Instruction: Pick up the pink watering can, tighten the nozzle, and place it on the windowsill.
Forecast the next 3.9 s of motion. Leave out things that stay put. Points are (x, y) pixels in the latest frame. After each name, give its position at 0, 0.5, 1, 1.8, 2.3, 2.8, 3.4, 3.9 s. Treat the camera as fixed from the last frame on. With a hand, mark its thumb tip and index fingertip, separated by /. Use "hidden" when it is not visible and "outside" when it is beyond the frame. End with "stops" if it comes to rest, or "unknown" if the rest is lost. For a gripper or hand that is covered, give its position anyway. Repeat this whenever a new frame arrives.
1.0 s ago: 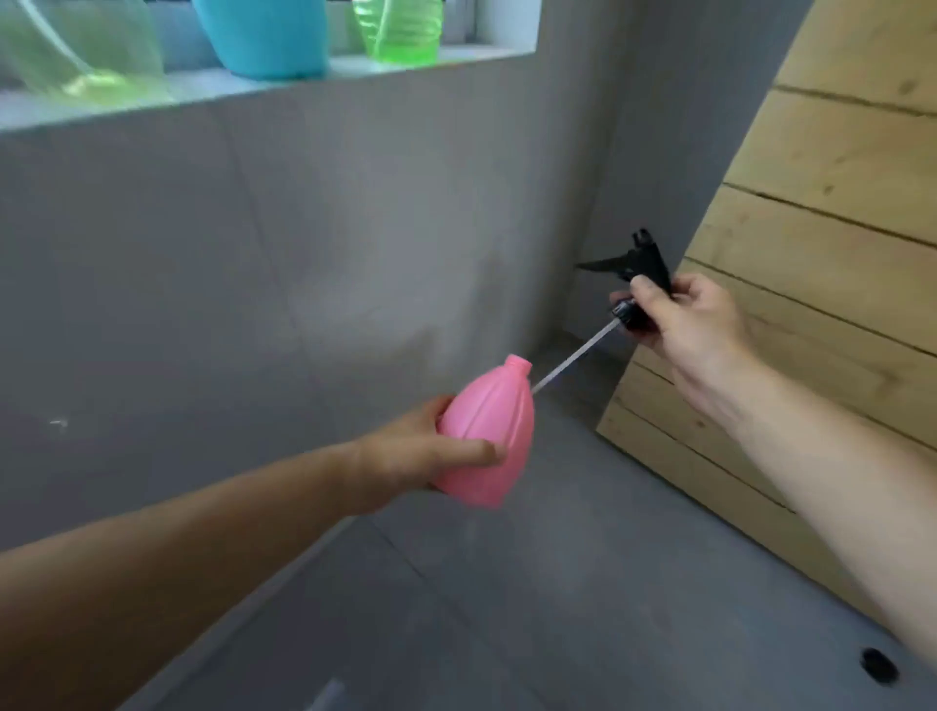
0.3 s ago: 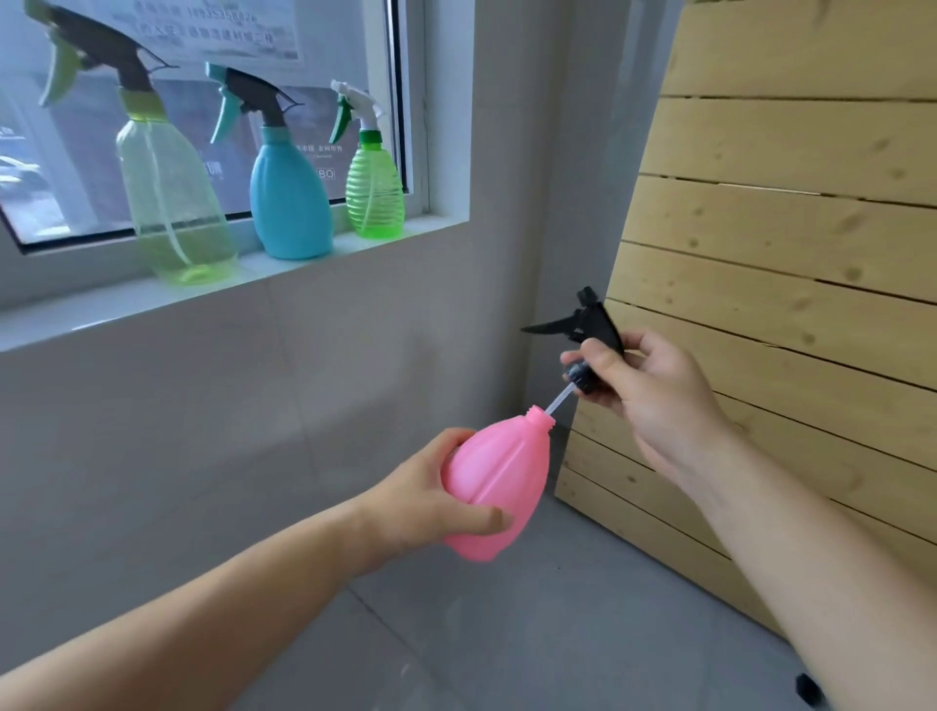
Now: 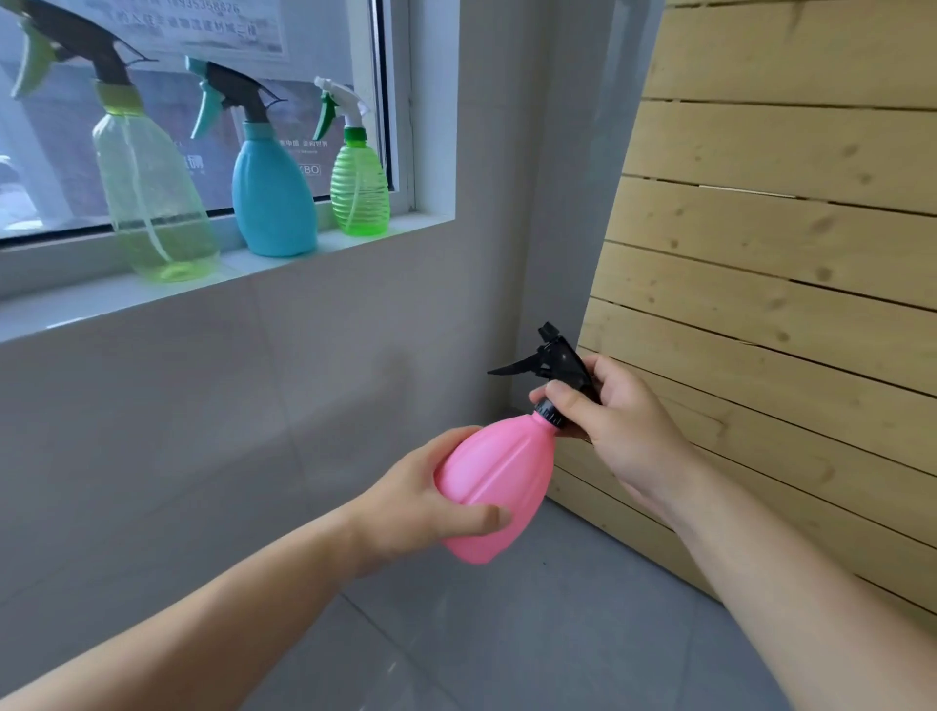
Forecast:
pink spray bottle body: (498, 484) (493, 509) (503, 502) (492, 438) (492, 436) (489, 440) (439, 358) (95, 246)
black trigger spray nozzle: (558, 367) (567, 378) (561, 379) (582, 363) (579, 354) (573, 345) (488, 226) (53, 58)
left hand: (502, 519)/(504, 439) (490, 508)/(513, 467) (515, 519)/(522, 460) (504, 453)/(462, 425) (491, 454)/(458, 420) (492, 444)/(478, 426) (420, 368)/(410, 335) (77, 236)/(78, 217)
right hand: (548, 385)/(549, 378) (560, 430)/(539, 398) (543, 417)/(541, 399) (551, 377)/(547, 385) (555, 377)/(552, 387) (554, 372)/(548, 379) (446, 362)/(452, 320) (110, 256)/(133, 178)

